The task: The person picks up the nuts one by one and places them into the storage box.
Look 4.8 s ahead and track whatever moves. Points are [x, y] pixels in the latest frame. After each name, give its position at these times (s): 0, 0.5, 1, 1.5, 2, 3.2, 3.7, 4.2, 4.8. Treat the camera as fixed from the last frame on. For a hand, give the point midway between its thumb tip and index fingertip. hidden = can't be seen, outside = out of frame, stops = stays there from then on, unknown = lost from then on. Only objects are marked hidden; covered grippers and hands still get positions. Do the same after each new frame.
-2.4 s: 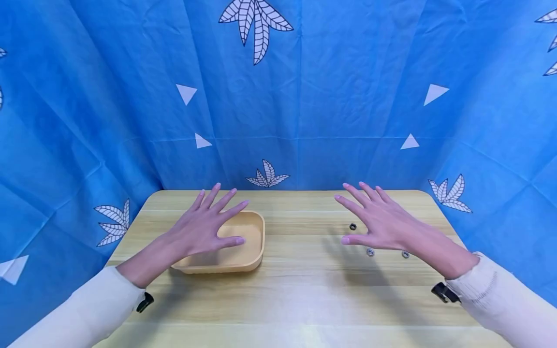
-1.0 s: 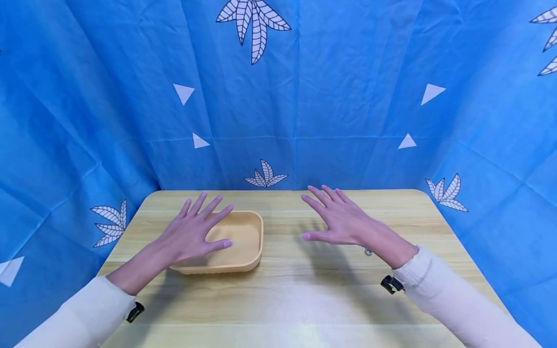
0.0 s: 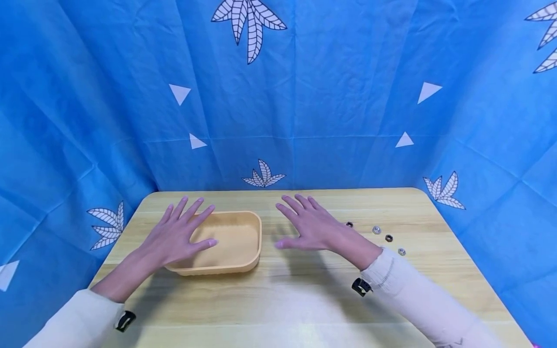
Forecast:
right hand: [273, 223] [265, 226] [255, 228] unknown

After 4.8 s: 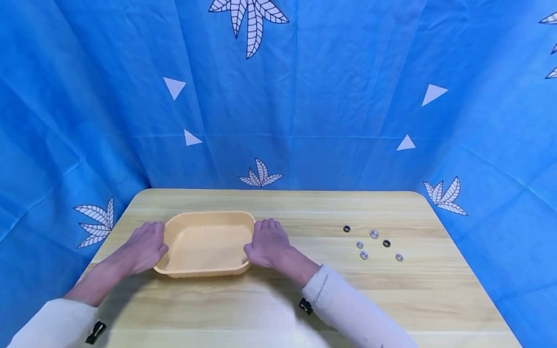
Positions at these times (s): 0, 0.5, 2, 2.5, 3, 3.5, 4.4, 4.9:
beige plastic storage box: [207, 245] [216, 247] [250, 250] [260, 250] [267, 250] [274, 250] stops
left hand: [160, 241] [168, 246] [201, 247] [210, 247] [218, 247] [224, 247] stops
right hand: [251, 235] [260, 237] [293, 240] [303, 241] [311, 242] [317, 243] stops

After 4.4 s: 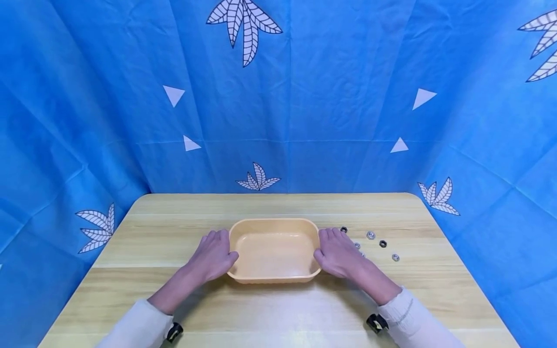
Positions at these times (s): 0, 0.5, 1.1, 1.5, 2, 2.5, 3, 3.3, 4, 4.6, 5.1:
right hand: [315, 241] [315, 242] [325, 241] [333, 241] [343, 244] [350, 248] [355, 251] stops

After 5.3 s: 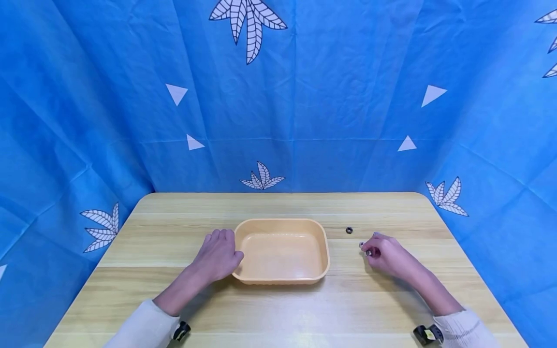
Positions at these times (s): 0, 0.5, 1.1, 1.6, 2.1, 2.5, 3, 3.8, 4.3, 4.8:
silver metal nut: [369, 252] [363, 249] [358, 247] [351, 242] [336, 238] [322, 237] [310, 237] [295, 238] [285, 240] [277, 241]
right hand: [363, 255] [359, 250] [353, 249] [346, 244] [332, 241] [319, 240] [307, 240] [291, 243] [282, 246] [273, 246]

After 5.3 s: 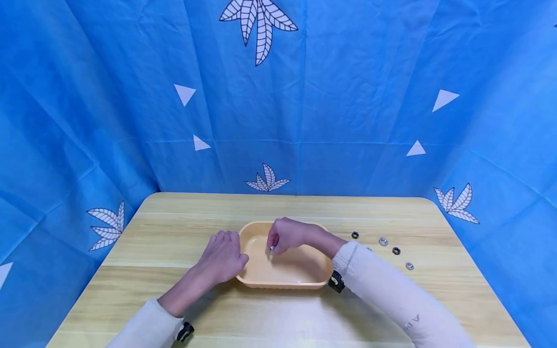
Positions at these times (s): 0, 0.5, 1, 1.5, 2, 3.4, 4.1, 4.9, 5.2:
right hand: [269, 253] [267, 257] [267, 259] [268, 258] [270, 247] [310, 224] [332, 225] [346, 228] [348, 230]

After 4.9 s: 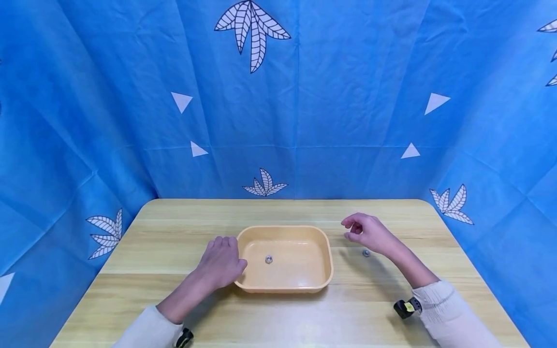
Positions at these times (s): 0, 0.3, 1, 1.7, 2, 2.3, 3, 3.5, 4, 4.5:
black metal nut: [352, 237] [352, 237] [352, 237] [351, 238] [351, 237] [350, 235] [348, 231] [343, 230] [338, 229] [329, 227]
right hand: [342, 230] [345, 232] [347, 239] [348, 239] [348, 240] [346, 239] [345, 234] [340, 234] [335, 232] [327, 231]

